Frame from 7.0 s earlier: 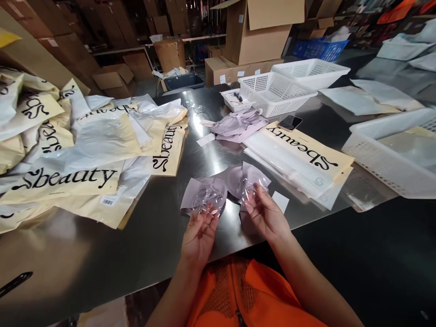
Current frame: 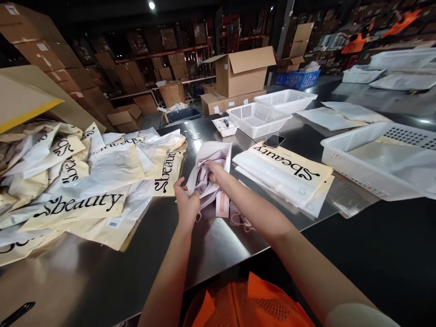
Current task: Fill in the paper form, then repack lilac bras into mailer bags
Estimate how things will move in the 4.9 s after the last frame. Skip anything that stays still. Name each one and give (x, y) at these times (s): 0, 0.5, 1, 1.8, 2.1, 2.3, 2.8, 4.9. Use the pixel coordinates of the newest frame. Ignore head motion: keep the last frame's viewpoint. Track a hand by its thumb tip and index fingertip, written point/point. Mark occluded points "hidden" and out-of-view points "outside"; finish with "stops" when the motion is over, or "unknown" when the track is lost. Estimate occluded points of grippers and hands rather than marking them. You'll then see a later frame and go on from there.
lilac bra: (204, 180) (199, 178) (190, 185) (190, 193) (192, 207) (190, 209) hidden hidden
cream and white mailer bag with barcode: hidden (195, 165) (184, 171) (187, 179) (191, 186) (184, 198) (182, 185) (220, 172)
right hand: (200, 158)/(201, 161) (213, 203)/(222, 189) (203, 197)/(204, 200) (219, 224)/(214, 212) (198, 188)/(201, 188) (191, 189)/(197, 188) (219, 162)/(226, 161) unknown

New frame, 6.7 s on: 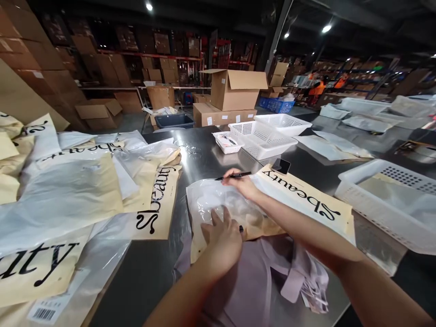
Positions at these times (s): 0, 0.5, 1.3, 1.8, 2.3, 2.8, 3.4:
black marker pen: (234, 175) (228, 184) (235, 180) (234, 182) (237, 180) (241, 178) (246, 185)
left hand: (242, 229)/(234, 225) (238, 229)/(232, 227) (238, 230)/(232, 227) (237, 230)/(230, 226) (237, 230)/(231, 226) (237, 225)/(230, 222) (227, 205)/(223, 208)
right hand: (224, 173)/(227, 174) (221, 189)/(222, 187) (229, 186)/(228, 185) (229, 187)/(228, 185) (232, 186)/(232, 185) (235, 183)/(236, 182) (234, 193)/(238, 190)

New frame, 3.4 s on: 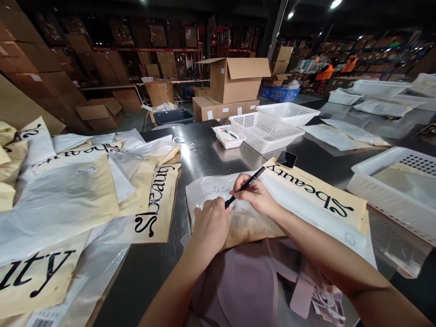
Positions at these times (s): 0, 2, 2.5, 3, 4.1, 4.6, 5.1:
lilac bra with tags: (259, 275) (259, 275) (259, 275) (259, 275) outside outside outside
cream and white mailer bag with barcode: (232, 209) (250, 160) (262, 144) (257, 149) stops
black marker pen: (247, 184) hidden hidden hidden hidden hidden (225, 156)
right hand: (233, 193)/(237, 190) (281, 143)/(282, 143) (277, 148)/(277, 150) (289, 212)/(291, 193) (332, 215)/(333, 214) (323, 308)/(322, 272) (247, 247)/(238, 228)

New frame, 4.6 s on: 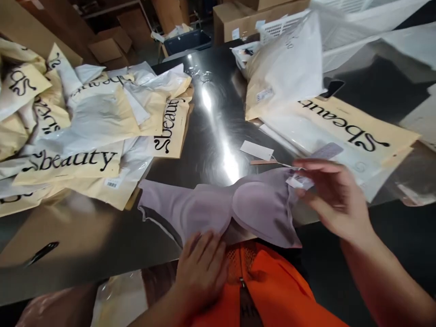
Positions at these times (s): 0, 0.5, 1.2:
lilac bra with tags: (228, 209) (223, 210) (219, 209)
left hand: (226, 256)/(227, 242) (218, 254)/(220, 241) (205, 236)/(207, 233)
right hand: (292, 191)/(303, 168) (236, 146)/(232, 134) (206, 198)/(208, 202)

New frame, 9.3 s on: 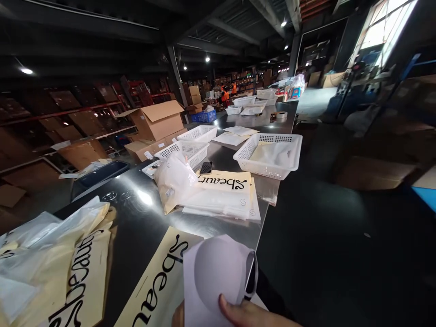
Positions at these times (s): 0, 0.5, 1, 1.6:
lilac bra with tags: (218, 277) (215, 285) (234, 297) (233, 290)
right hand: (221, 293)/(214, 305) (217, 297)/(205, 309) (229, 256)/(223, 259) (231, 268)/(231, 268)

